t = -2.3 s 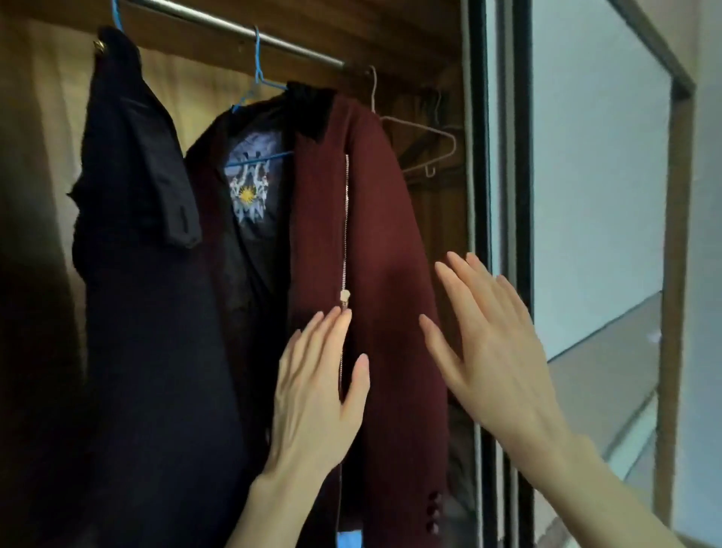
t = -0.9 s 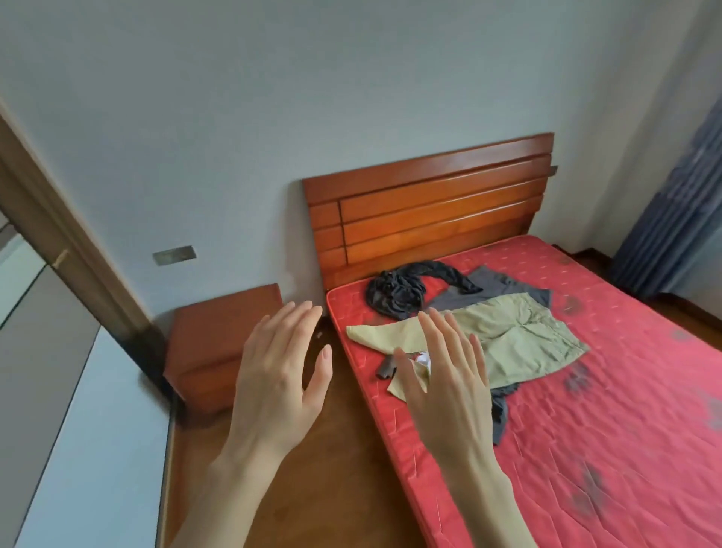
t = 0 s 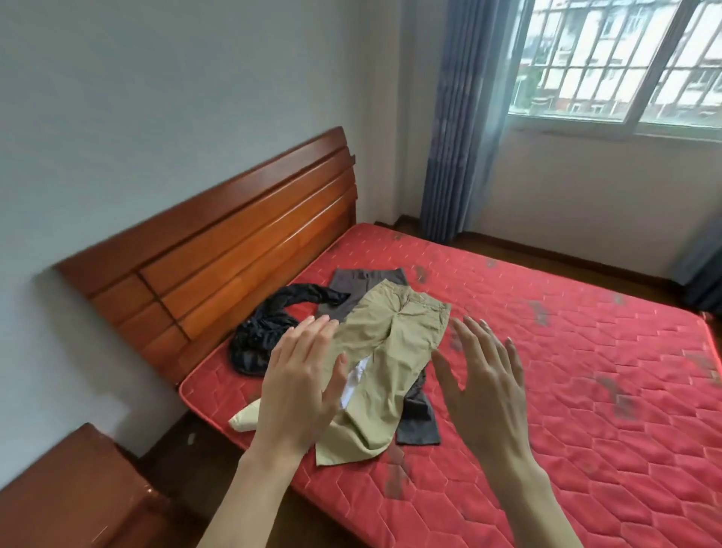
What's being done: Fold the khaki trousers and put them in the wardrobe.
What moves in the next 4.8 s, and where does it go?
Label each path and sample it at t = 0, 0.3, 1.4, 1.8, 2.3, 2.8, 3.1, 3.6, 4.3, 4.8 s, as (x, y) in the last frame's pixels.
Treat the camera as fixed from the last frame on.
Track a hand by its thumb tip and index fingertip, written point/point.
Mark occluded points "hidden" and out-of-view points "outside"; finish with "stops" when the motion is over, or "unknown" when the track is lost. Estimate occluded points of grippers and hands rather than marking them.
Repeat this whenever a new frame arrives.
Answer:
khaki trousers: (384, 356) (384, 356) (384, 356) (384, 356) (395, 337) (395, 332) (399, 314) (401, 274) (477, 240) (603, 169)
left hand: (343, 354)/(334, 324) (357, 297)/(353, 277) (378, 261)/(380, 258) (387, 283)/(389, 280) (388, 295)/(388, 284) (389, 289)/(391, 283) (389, 273)/(391, 269) (389, 233)/(386, 227) (467, 190)/(462, 185) (578, 108)/(568, 111)
right hand: (438, 354)/(458, 322) (437, 309)/(457, 288) (424, 273)/(437, 266) (425, 293)/(436, 289) (435, 311)/(453, 313) (438, 299)/(440, 302) (440, 289)/(442, 293) (433, 242)/(438, 239) (542, 197)/(542, 199) (717, 96)/(719, 99)

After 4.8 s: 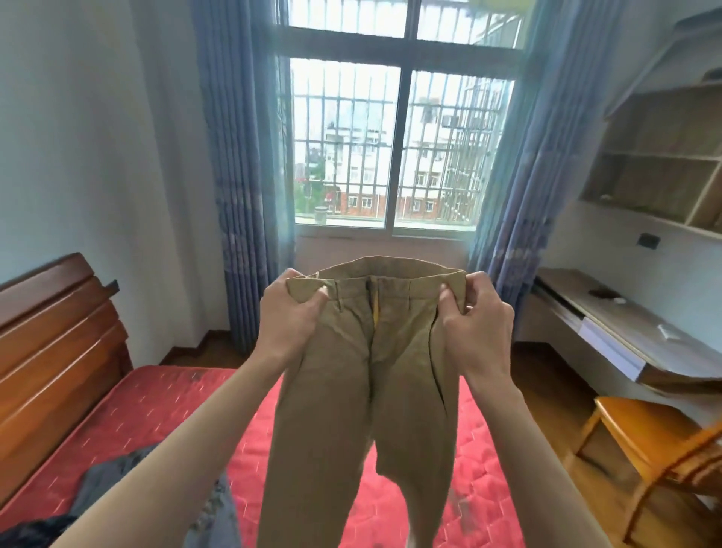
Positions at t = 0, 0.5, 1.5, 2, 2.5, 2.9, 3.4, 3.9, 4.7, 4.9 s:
khaki trousers: (367, 390) (420, 404) (375, 436) (384, 460) (394, 487) (395, 515) (353, 391) (364, 353) outside outside
left hand: (324, 290)/(314, 297) (433, 274)/(418, 282) (369, 296)/(361, 320) (359, 350)/(347, 346) (391, 401)/(389, 345) (332, 426)/(334, 422) (325, 274)/(335, 280) (326, 321)/(334, 318) outside outside
right hand: (443, 285)/(446, 288) (451, 296)/(459, 309) (423, 353)/(428, 335) (434, 347)/(434, 343) (450, 423)/(445, 409) (434, 431)/(427, 431) (400, 280)/(399, 289) (394, 324)/(393, 327) outside outside

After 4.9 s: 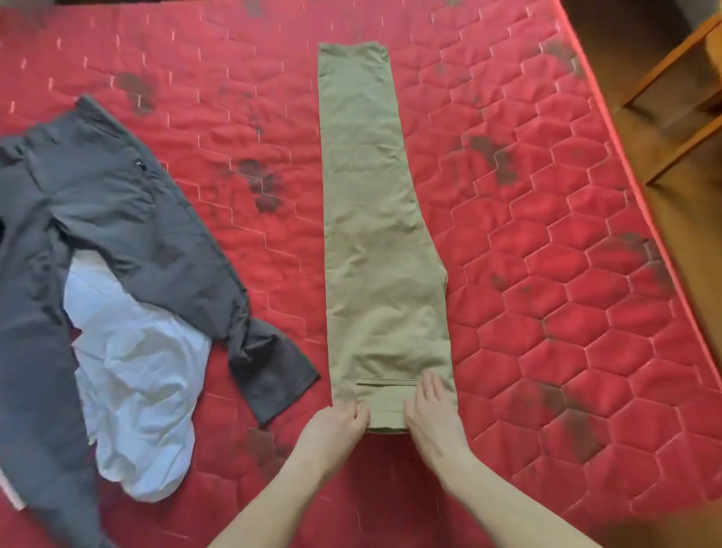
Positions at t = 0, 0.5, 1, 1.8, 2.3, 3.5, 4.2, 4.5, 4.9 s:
khaki trousers: (378, 254) (382, 280) (384, 301) (388, 308) (385, 295) (382, 280) (381, 275) (382, 275) (385, 293)
left hand: (325, 472)/(346, 437) (376, 377)/(372, 346) (349, 414)/(367, 368) (364, 421)/(377, 376) (358, 360)/(349, 380) (375, 361)/(368, 331) (360, 380)/(376, 346) (352, 398)/(372, 351) (357, 394)/(356, 380)
right hand: (421, 406)/(416, 388) (388, 380)/(391, 350) (435, 388)/(418, 363) (435, 385)/(418, 369) (434, 367)/(434, 374) (396, 360)/(410, 324) (436, 392)/(420, 348) (451, 382)/(438, 364) (453, 381)/(457, 373)

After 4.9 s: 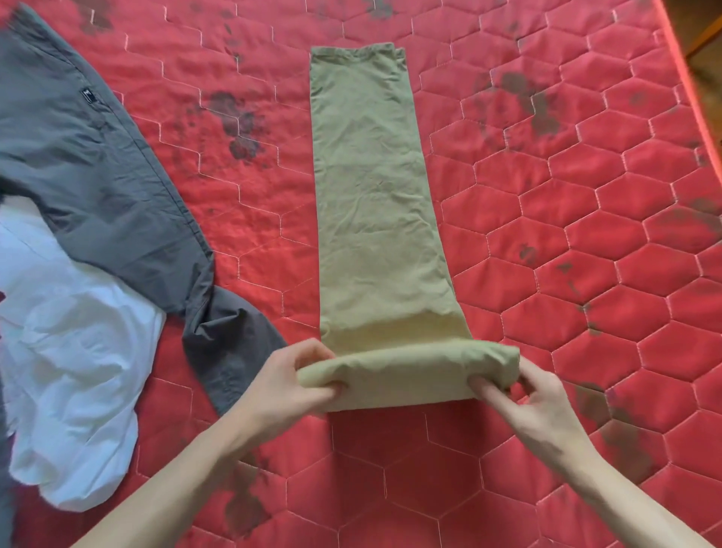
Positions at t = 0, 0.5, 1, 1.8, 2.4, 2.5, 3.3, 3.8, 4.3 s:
khaki trousers: (384, 260) (384, 253) (381, 243) (380, 240) (381, 235) (379, 235) (369, 233) (365, 225) (367, 233)
left hand: (339, 392)/(339, 373) (337, 330)/(336, 337) (332, 323)/(317, 327) (361, 395)/(361, 315) (345, 344)/(369, 322) (345, 335)/(363, 327) (315, 275)/(312, 285) (357, 288)/(344, 249) (327, 336)/(356, 285)
right hand: (471, 382)/(475, 371) (460, 306)/(455, 302) (455, 297)/(470, 291) (426, 376)/(440, 307) (473, 356)/(454, 319) (475, 352)/(462, 322) (438, 238)/(444, 263) (403, 257)/(426, 219) (420, 332)/(406, 260)

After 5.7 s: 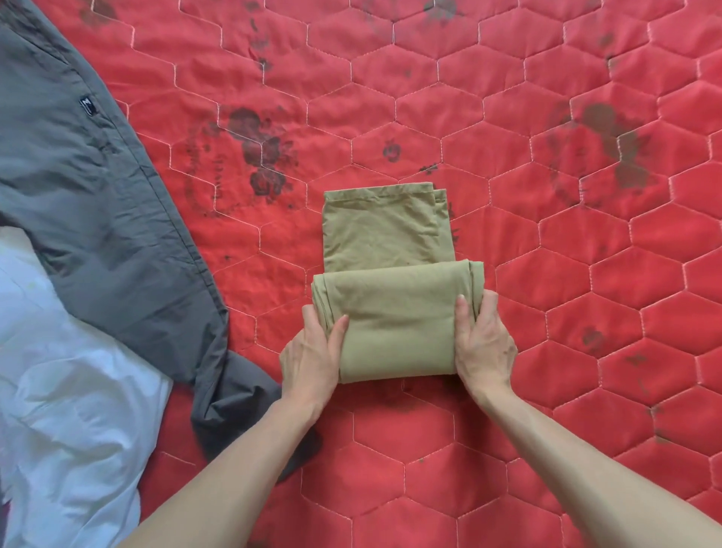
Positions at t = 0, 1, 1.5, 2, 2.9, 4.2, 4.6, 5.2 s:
khaki trousers: (395, 296) (394, 294) (389, 300) (369, 267) (361, 277) hidden hidden hidden
left hand: (341, 315)/(319, 328) (334, 368)/(366, 312) (317, 347)/(324, 299) (341, 290)/(305, 284) (314, 294)/(324, 286) unknown
right hand: (463, 300)/(476, 302) (439, 369)/(431, 303) (462, 335)/(450, 297) (411, 250)/(425, 238) (452, 246)/(483, 197) unknown

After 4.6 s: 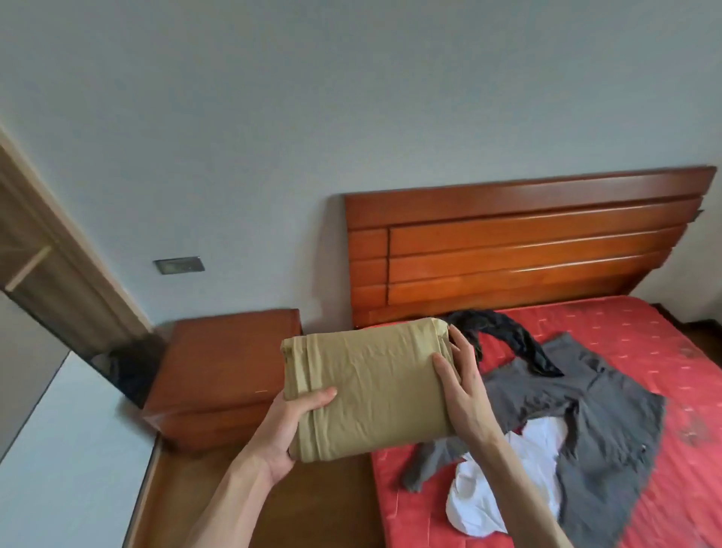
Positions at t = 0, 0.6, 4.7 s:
khaki trousers: (370, 390) (213, 318) outside
striped sliding wardrobe door: (56, 435) (56, 435) outside
left hand: (338, 398)/(337, 383) (182, 324)/(183, 323) outside
right hand: (434, 354)/(442, 328) (248, 276)/(262, 267) outside

